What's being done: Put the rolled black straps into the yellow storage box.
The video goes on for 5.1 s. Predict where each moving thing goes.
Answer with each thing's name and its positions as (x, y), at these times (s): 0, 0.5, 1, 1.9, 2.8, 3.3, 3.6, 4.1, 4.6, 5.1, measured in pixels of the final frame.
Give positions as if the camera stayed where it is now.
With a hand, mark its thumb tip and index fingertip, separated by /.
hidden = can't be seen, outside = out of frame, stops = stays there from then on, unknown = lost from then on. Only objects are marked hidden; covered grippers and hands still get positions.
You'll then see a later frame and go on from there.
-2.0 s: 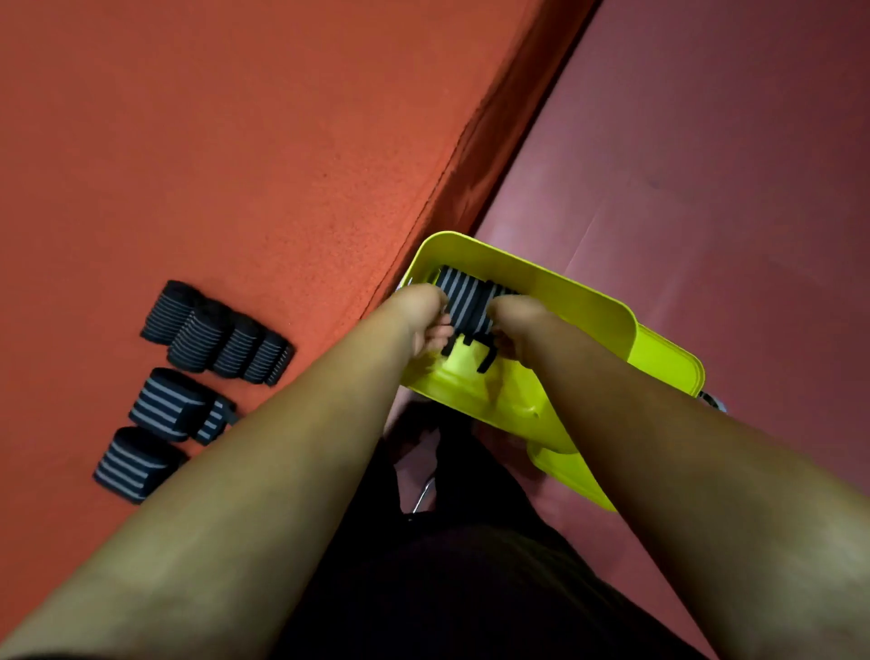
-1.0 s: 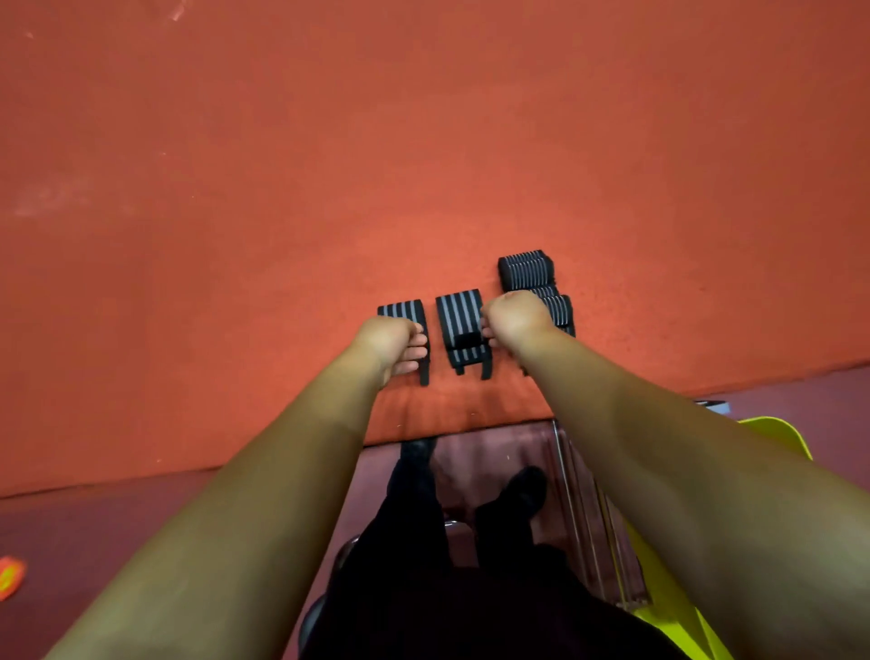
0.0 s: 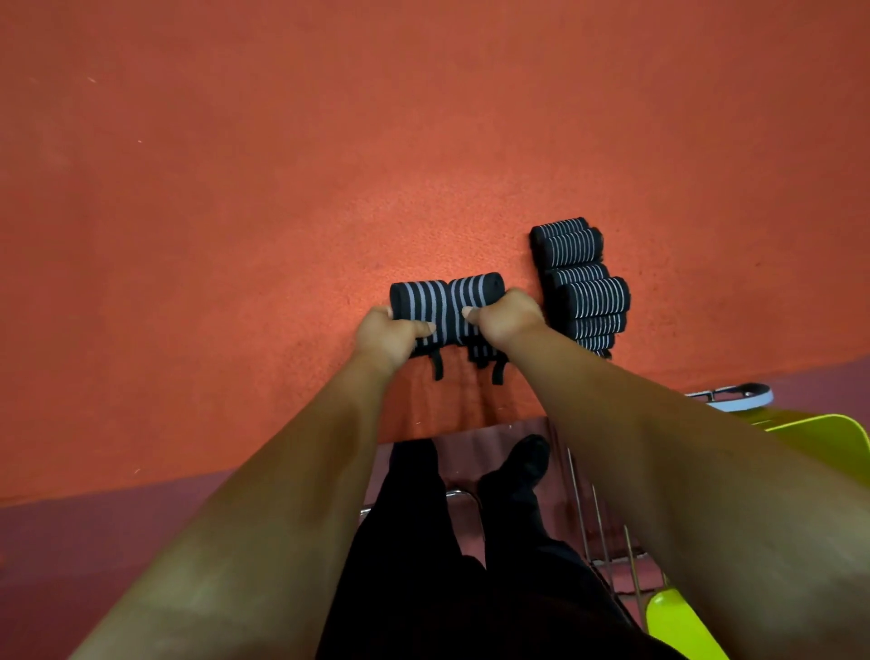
black strap roll with wide grey stripes: (419, 308) (539, 247) (798, 374) (760, 457) (757, 450) (751, 444) stops
black strap roll with wide grey stripes: (476, 305) (603, 272) (849, 433) (781, 508) (768, 498) (782, 497) stops
small black pinstriped strap roll: (594, 298) (594, 298) (594, 298) (594, 298) (594, 298) (593, 296) (592, 295) (591, 293) (582, 293) (622, 305)
small black pinstriped strap roll: (597, 325) (597, 325) (597, 325) (597, 325) (597, 325) (597, 325) (597, 325) (597, 325) (601, 326) (673, 339)
left hand: (435, 331)/(414, 317) (550, 256)/(531, 245) (821, 383)/(788, 371) (773, 465)/(750, 458) (744, 469)/(736, 469) (780, 403)/(796, 423) (637, 342)/(654, 345) (589, 328)/(609, 308) (580, 319)/(588, 287) (641, 343)/(644, 307)
right hand: (463, 307)/(489, 303) (597, 269)/(596, 276) (867, 436)/(819, 414) (799, 526)/(768, 502) (779, 526)/(771, 525) (816, 438)/(801, 438) (732, 366)/(727, 369) (595, 356)/(607, 326) (594, 341)/(603, 321) (651, 363)/(685, 338)

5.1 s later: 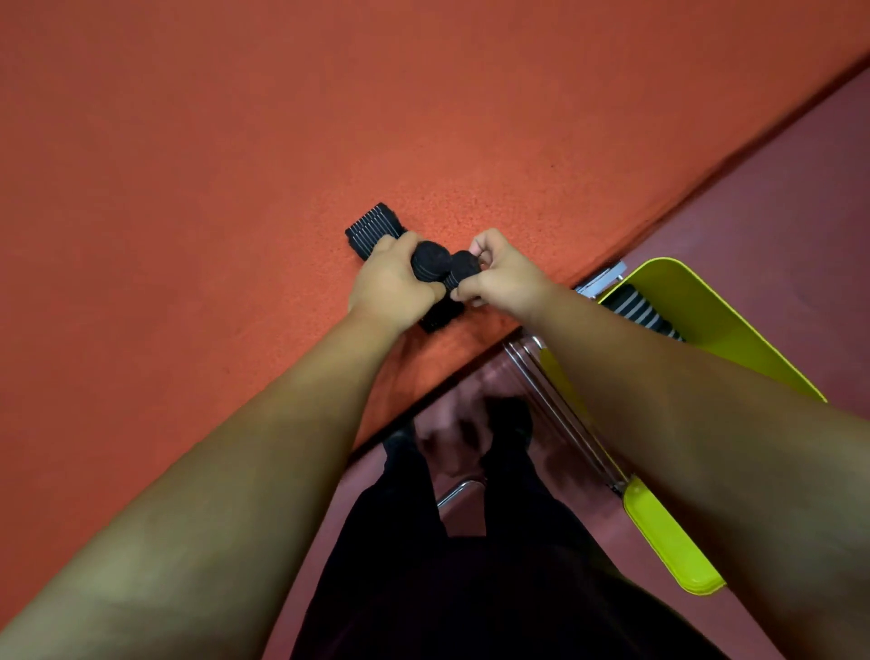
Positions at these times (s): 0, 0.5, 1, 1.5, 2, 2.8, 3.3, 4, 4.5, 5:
small black pinstriped strap roll: (428, 261) (642, 274) (720, 388) (701, 386) (703, 379) hidden hidden hidden hidden hidden
small black pinstriped strap roll: (464, 271) (685, 311) (761, 403) (716, 398) (712, 391) (728, 385) hidden hidden hidden hidden
small black pinstriped strap roll: (391, 264) (391, 264) (391, 264) (391, 264) (391, 264) (391, 264) (391, 264) (396, 257) (416, 276) (425, 267)
small black pinstriped strap roll: hidden hidden (435, 305) (435, 305) (435, 305) (435, 305) (431, 301) (426, 295) (429, 308) (456, 309)
left hand: (440, 287)/(430, 257) (664, 313)/(661, 273) (717, 402)/(722, 382) (690, 388)/(702, 375) (692, 375)/(696, 375) (678, 339)/(685, 341) (536, 277)/(544, 276) (375, 279)/(381, 247) (399, 295)/(397, 275) (432, 287)/(409, 265)
right hand: (456, 299)/(471, 265) (680, 312)/(702, 294) (750, 420)/(761, 401) (714, 408)/(725, 398) (703, 392)/(716, 388) (741, 386)/(755, 397) (584, 283)/(570, 293) (435, 304)/(450, 298) (428, 313)/(445, 312) (455, 319)/(472, 284)

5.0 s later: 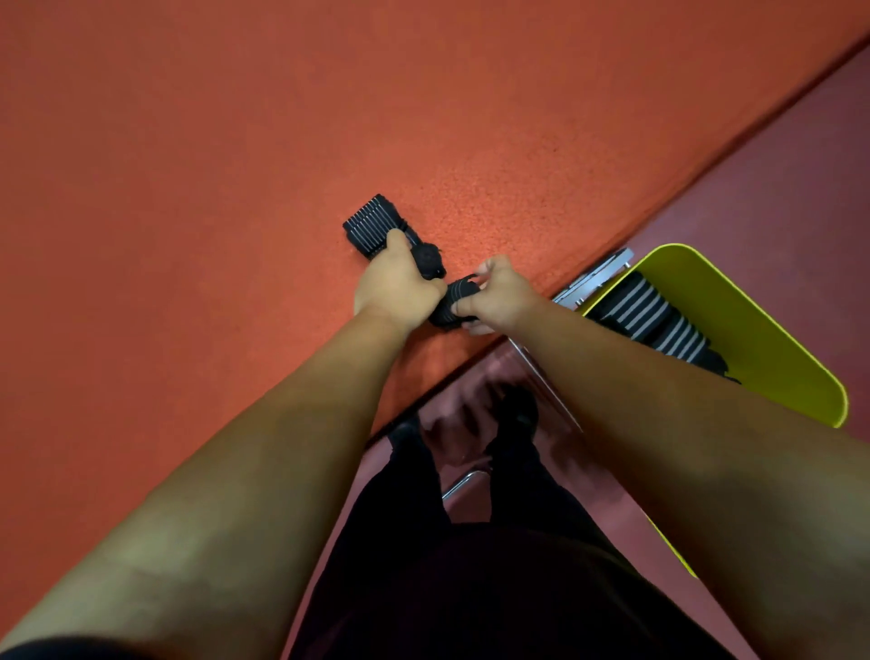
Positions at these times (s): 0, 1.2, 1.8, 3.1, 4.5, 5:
small black pinstriped strap roll: (426, 260) (693, 396) (691, 389) hidden hidden hidden
small black pinstriped strap roll: (458, 302) (737, 400) (710, 385) hidden hidden hidden
small black pinstriped strap roll: (372, 225) (372, 225) (372, 225) (372, 225) (397, 249) (410, 246)
small black pinstriped strap roll: hidden (412, 275) (412, 275) (412, 275) (414, 283) (459, 269)
left hand: (433, 280)/(409, 258) (695, 414)/(707, 387) (676, 393)/(698, 387) (613, 299)/(626, 301) (380, 277)/(386, 234) (428, 275)/(407, 248)
right hand: (458, 313)/(475, 276) (727, 421)/(727, 412) (692, 393)/(714, 388) (689, 288)/(674, 297) (424, 297)/(432, 280) (460, 287)/(485, 264)

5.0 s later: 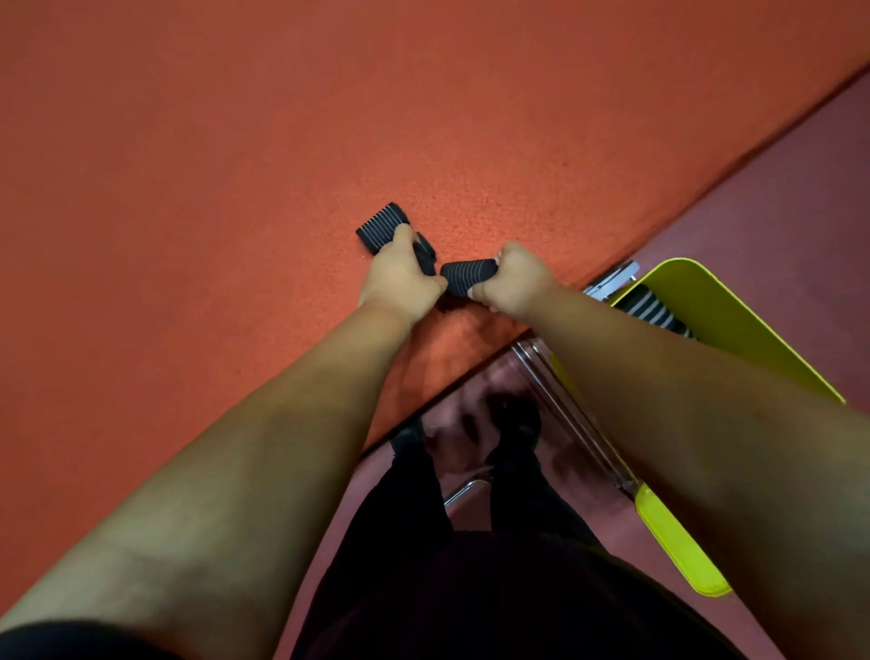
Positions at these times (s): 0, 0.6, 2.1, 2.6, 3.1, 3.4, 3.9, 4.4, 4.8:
small black pinstriped strap roll: (423, 253) (648, 292) hidden (669, 421) hidden hidden hidden hidden hidden
small black pinstriped strap roll: (469, 276) (697, 311) hidden (685, 449) stops
small black pinstriped strap roll: (382, 227) (382, 227) (382, 227) (382, 227) (382, 227) (382, 227) (387, 223) (399, 238) (419, 268)
small black pinstriped strap roll: (405, 260) (405, 260) (405, 260) (405, 260) (405, 260) (405, 260) (405, 260) (407, 267) (449, 294)
left hand: (440, 281)/(420, 254) (660, 320)/(660, 295) unknown
right hand: (470, 294)/(494, 272) (689, 324)/(702, 307) unknown

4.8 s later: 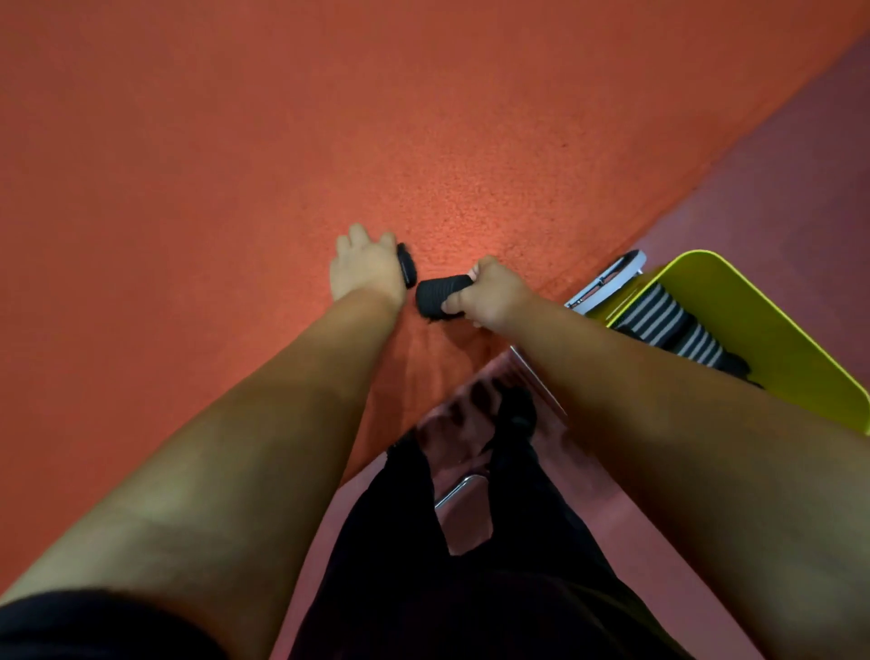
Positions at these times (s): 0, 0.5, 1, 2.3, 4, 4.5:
small black pinstriped strap roll: (405, 265) (450, 318) (470, 311) (696, 344) (595, 379) hidden
small black pinstriped strap roll: (443, 297) (601, 289) (614, 301) (770, 388) (667, 419) (667, 419)
left hand: (386, 269)/(382, 252) (451, 305)/(441, 282) (478, 329)/(459, 292) (731, 344)/(735, 328) (641, 371)/(634, 367) (826, 484)/(807, 484)
right hand: (436, 310)/(463, 288) (599, 287)/(634, 284) (618, 297)/(642, 299) (763, 372)/(763, 353) (722, 425)/(707, 417) (860, 504)/(830, 498)

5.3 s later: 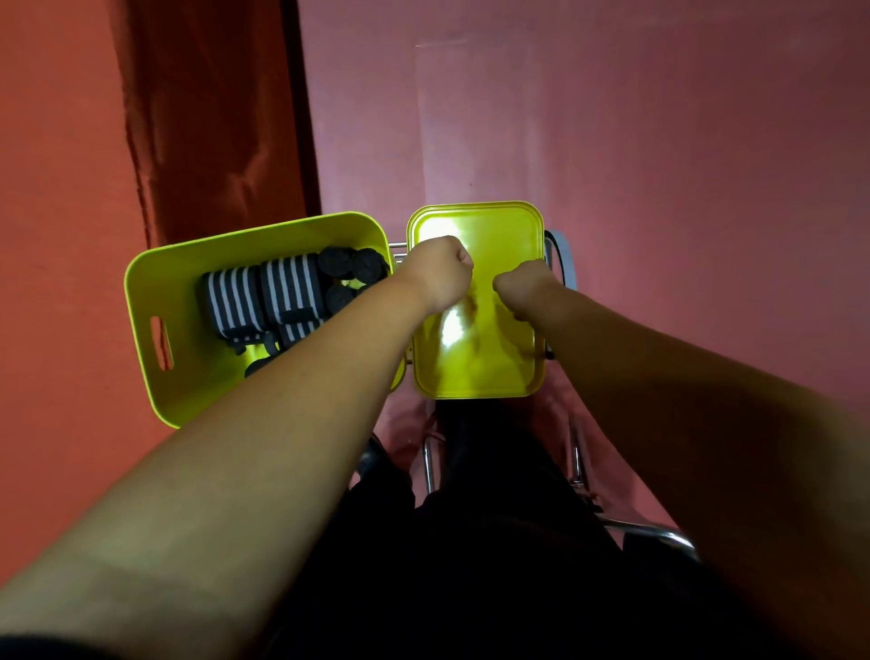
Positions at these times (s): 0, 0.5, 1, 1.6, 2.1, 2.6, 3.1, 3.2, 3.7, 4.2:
yellow box lid: (477, 301) (464, 299) (454, 304) (212, 270) (224, 339) (244, 341) (256, 339) (257, 337) (247, 331) (262, 327)
left hand: (452, 271)/(467, 276) (437, 273)/(438, 285) (427, 222)/(436, 231) (170, 263)/(162, 299) (144, 421)/(155, 388) (153, 427)/(166, 407) (163, 400)/(172, 409) (163, 400)/(171, 404) (342, 337)/(310, 339) (398, 361)/(351, 348)
right hand: (501, 288)/(514, 284) (497, 270)/(498, 272) (488, 252)/(497, 254) (276, 302)/(263, 287) (196, 286)/(191, 253) (178, 291)/(181, 241) (181, 286)/(189, 240) (184, 284)/(190, 238) (320, 266)/(353, 212) (356, 267)/(374, 220)

